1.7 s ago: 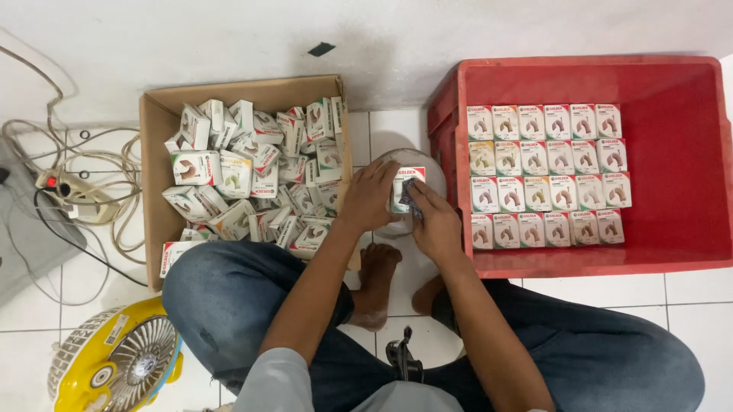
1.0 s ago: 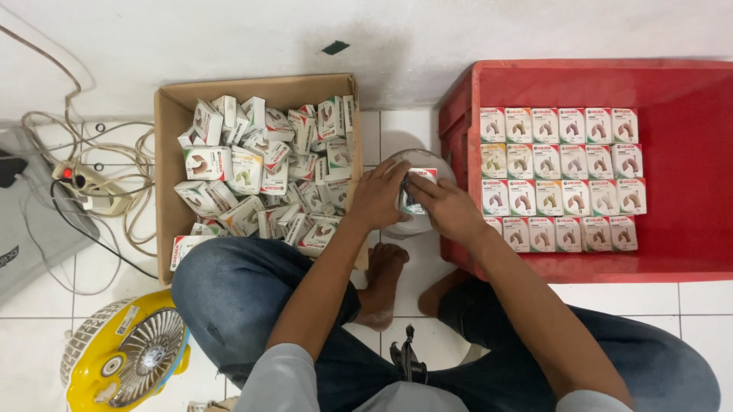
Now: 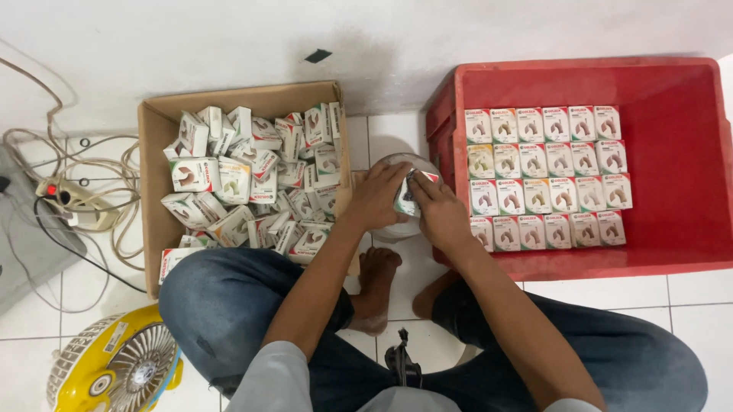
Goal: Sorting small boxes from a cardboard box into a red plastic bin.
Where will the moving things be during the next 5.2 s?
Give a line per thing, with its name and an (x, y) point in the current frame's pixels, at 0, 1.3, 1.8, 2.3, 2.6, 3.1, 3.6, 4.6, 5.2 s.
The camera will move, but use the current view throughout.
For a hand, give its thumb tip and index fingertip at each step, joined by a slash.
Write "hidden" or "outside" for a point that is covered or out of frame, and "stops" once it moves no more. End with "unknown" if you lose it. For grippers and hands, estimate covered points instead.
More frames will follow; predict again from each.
small white product box: (415, 192) (415, 189) (416, 190) (416, 192) (410, 192) (394, 192) (394, 188) (503, 183) (504, 217)
blue patterned cloth: (410, 192) (402, 198) (405, 190) (424, 209) (420, 215) (423, 174) (428, 178) stops
left hand: (410, 220)/(411, 166) (397, 204)/(405, 166) (409, 209)/(406, 169) (408, 213)/(405, 170) (404, 216)/(398, 169) (386, 220)/(378, 164) (386, 191)/(378, 168) (491, 187)/(474, 172) (511, 218)/(499, 213)
right hand: (425, 206)/(411, 183) (414, 207)/(403, 176) (420, 210)/(408, 183) (430, 233)/(426, 206) (423, 236)/(418, 211) (421, 198)/(426, 177) (399, 210)/(409, 191) (530, 190)/(536, 175) (516, 220)/(517, 208)

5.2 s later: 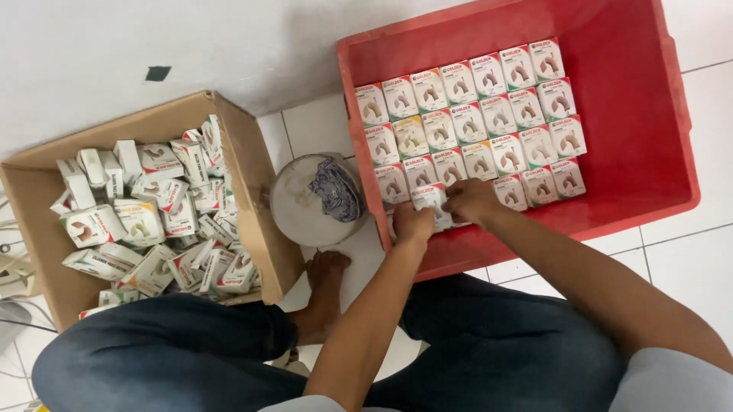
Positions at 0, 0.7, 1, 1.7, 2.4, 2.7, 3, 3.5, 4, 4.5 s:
small white product box: (432, 206) (406, 216) (399, 220) (397, 212) (404, 224) stops
small white product box: hidden hidden hidden hidden hidden hidden hidden (187, 266) (167, 271) (182, 219)
left hand: (433, 209)/(425, 203) (420, 217)/(403, 219) (422, 222)/(403, 224) (405, 197)/(406, 203) (319, 197)/(324, 183) (164, 243)/(169, 231) (156, 250)/(169, 261) (158, 269)/(190, 273) (106, 272)/(151, 267) (149, 238)/(144, 211)
right hand: (442, 209)/(445, 193) (422, 213)/(423, 210) (419, 218)/(414, 216) (424, 219)/(422, 222) (414, 164)/(406, 164) (262, 228)/(256, 221) (172, 253)/(176, 253) (211, 248)/(214, 261) (186, 251)/(187, 246) (207, 208)/(211, 185)

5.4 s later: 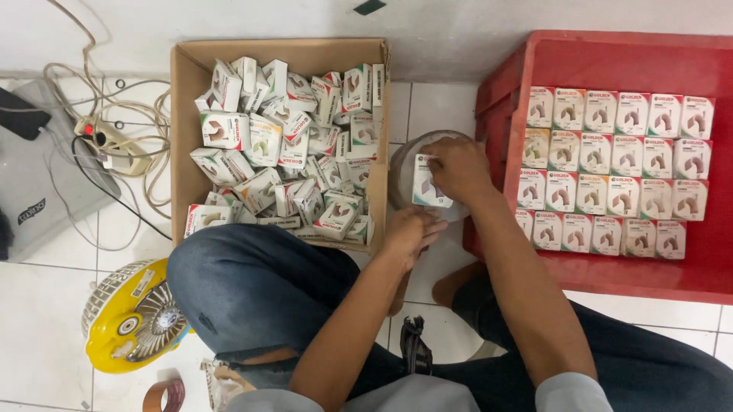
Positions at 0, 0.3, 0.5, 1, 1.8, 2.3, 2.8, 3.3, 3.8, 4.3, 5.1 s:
blue patterned cloth: (469, 169) (469, 169) (467, 159) (465, 166) (437, 182) (438, 176) (430, 172) (425, 171) (426, 176) (443, 191) (437, 204)
left hand: (434, 215)/(425, 210) (418, 202)/(405, 173) (424, 207)/(438, 144) (433, 207)/(430, 150) (431, 208)/(424, 147) (429, 209)/(424, 152) (431, 209)/(425, 152) (429, 207)/(422, 152) (427, 205)/(424, 147) (432, 209)/(427, 153) (428, 208)/(428, 153)
right hand: (432, 159)/(422, 151) (476, 151)/(479, 130) (455, 201)/(461, 148) (469, 170)/(468, 151) (443, 201)/(439, 183) (449, 189)/(436, 173) (439, 181)/(428, 169) (432, 175)/(424, 168) (432, 187)/(424, 174) (450, 209)/(442, 195) (445, 216)/(431, 208)

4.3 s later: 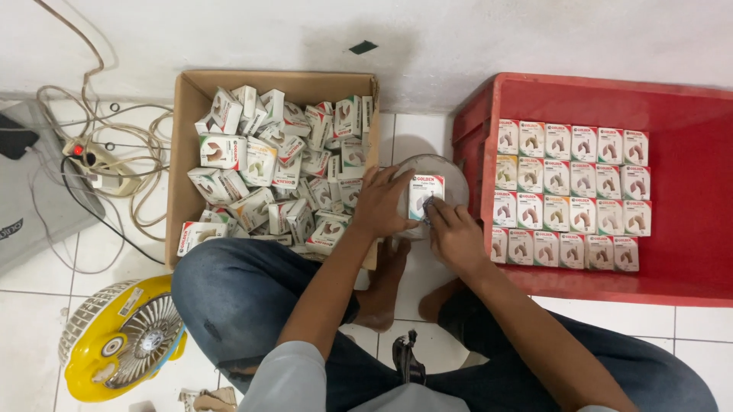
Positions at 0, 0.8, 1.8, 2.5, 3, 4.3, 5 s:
blue patterned cloth: (428, 205) (423, 217) (452, 190) (449, 191) (451, 192) (450, 205) (449, 205)
left hand: (418, 221)/(413, 171) (415, 221)/(414, 171) (428, 230)/(421, 173) (430, 224)/(421, 172) stops
right hand: (435, 220)/(427, 207) (432, 226)/(419, 219) (449, 194)/(455, 182) (445, 198)/(449, 180) (447, 197)/(449, 181) (442, 210)/(446, 196) (444, 210)/(445, 197)

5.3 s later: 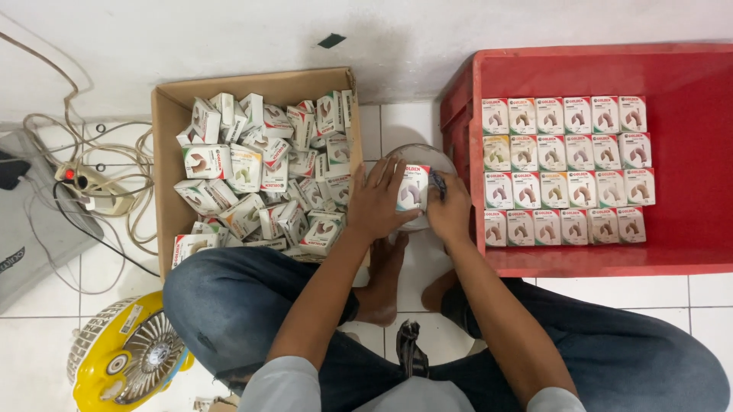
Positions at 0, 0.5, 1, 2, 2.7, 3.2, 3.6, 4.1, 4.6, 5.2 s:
blue patterned cloth: (438, 183) (437, 181) (437, 180) (439, 214) (454, 195) (441, 199) (440, 200) (441, 205) (449, 202) (443, 205)
left hand: (421, 211)/(403, 161) (420, 212)/(402, 161) (422, 212)/(403, 162) (422, 211)/(401, 161) (404, 210)/(426, 167) (408, 209)/(423, 171) (411, 206)/(422, 171) (411, 206)/(422, 171) (440, 204)/(405, 157) (402, 218)/(425, 168)
right hand: (432, 189)/(435, 174) (432, 185)/(435, 168) (433, 187)/(434, 170) (433, 217)/(425, 207) (449, 199)/(451, 190) (434, 202)/(437, 191) (435, 204)/(434, 192) (436, 210)/(434, 195) (450, 207)/(453, 197) (443, 210)/(446, 197)

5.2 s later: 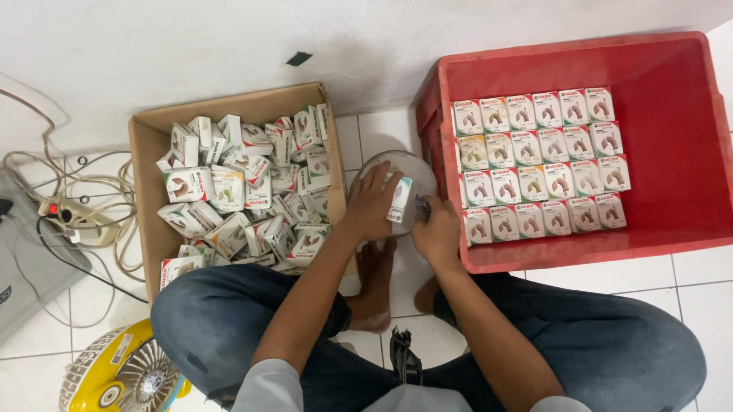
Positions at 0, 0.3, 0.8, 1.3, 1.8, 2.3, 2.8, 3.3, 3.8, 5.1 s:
blue patterned cloth: (423, 208) (413, 211) (411, 212) (413, 202) (429, 194) (419, 198) (396, 207) (384, 194) (384, 184) (410, 171)
small white product box: (399, 199) (398, 199) (397, 197) (398, 198) (397, 189) (397, 190) (394, 193) (392, 190) (384, 196) (384, 201)
left hand: (383, 224)/(401, 174) (386, 222)/(401, 172) (385, 222)/(397, 171) (384, 223)/(399, 171) (400, 196)/(397, 174) (400, 190)/(377, 180) (392, 218)/(383, 166) (384, 220)/(376, 162) (384, 212)/(377, 160) (385, 234)/(374, 175)
right hand: (423, 213)/(425, 200) (411, 211)/(412, 199) (409, 217)/(408, 201) (410, 207)/(412, 191) (421, 199)/(418, 180) (417, 204)/(416, 185) (407, 223)/(395, 210) (391, 208)/(379, 196) (389, 188)/(378, 185) (408, 193)/(407, 169)

